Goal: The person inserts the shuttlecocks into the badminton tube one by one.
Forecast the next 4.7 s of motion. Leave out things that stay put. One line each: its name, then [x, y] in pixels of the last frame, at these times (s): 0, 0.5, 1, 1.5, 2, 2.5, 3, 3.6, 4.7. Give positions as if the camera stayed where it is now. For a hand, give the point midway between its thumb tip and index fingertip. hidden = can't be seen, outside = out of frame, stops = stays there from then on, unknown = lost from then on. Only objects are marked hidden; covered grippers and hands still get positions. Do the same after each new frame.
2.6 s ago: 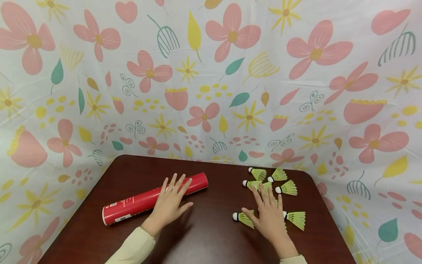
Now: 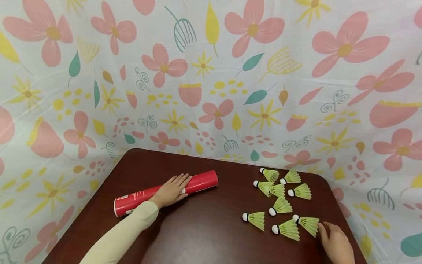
red shuttlecock tube: [166, 194] [166, 194] [166, 195] [165, 195] [167, 194] [168, 194] [170, 193] [168, 192] [175, 194]
yellow shuttlecock: [307, 224] [307, 222] [307, 219] [308, 217] [308, 210] [303, 200] [296, 193] [279, 186] [247, 182]
right hand: [328, 224] [325, 223] [324, 222] [322, 219] [324, 214] [318, 205] [309, 200] [293, 191] [262, 187]

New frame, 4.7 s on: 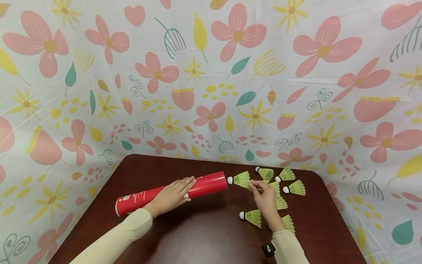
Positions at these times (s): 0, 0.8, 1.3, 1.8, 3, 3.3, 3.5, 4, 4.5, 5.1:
yellow shuttlecock: [240, 180] [228, 183] [227, 184] hidden hidden hidden hidden hidden hidden hidden
right hand: [255, 184] [239, 188] [236, 189] [234, 190] [242, 188] [252, 187] [262, 187] [284, 187] [292, 196] [293, 203]

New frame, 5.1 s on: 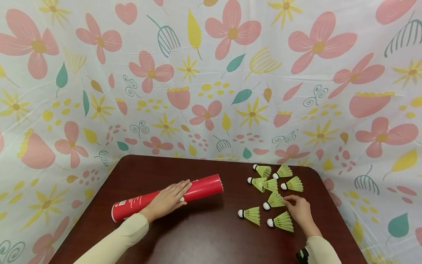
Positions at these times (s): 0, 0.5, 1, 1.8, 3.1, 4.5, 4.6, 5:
yellow shuttlecock: [274, 201] [275, 201] [277, 197] [265, 186] [236, 181] [225, 185] [225, 186] hidden
right hand: [291, 200] [291, 200] [293, 197] [282, 188] [251, 184] [236, 190] stops

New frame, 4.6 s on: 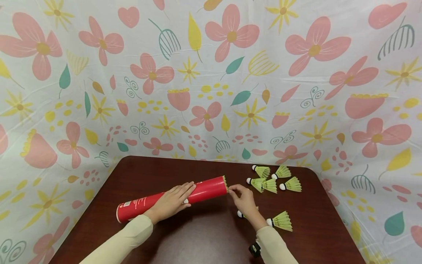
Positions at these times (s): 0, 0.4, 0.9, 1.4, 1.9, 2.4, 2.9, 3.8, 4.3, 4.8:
yellow shuttlecock: [243, 215] [243, 215] [243, 215] [243, 215] [243, 215] [243, 215] [248, 213] [245, 200] [237, 187] [229, 187]
right hand: [235, 190] [233, 191] [234, 191] [247, 189] [262, 192] [268, 201] [262, 210] [260, 202] [253, 192] [244, 192]

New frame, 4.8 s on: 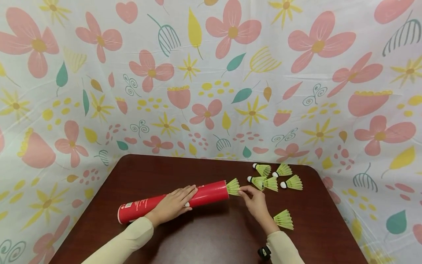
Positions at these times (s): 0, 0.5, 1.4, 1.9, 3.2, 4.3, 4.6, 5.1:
right hand: [245, 191] [243, 192] [236, 195] [234, 196] [281, 197] [292, 213] [294, 216] [294, 211]

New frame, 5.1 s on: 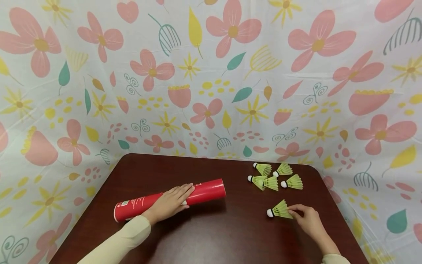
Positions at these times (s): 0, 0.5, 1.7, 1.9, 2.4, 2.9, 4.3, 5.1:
yellow shuttlecock: [280, 210] [270, 200] [239, 187] [236, 187] [228, 188] [227, 189] hidden hidden
right hand: [295, 210] [286, 203] [255, 190] [250, 190] [240, 192] [237, 192] [234, 193] [261, 186]

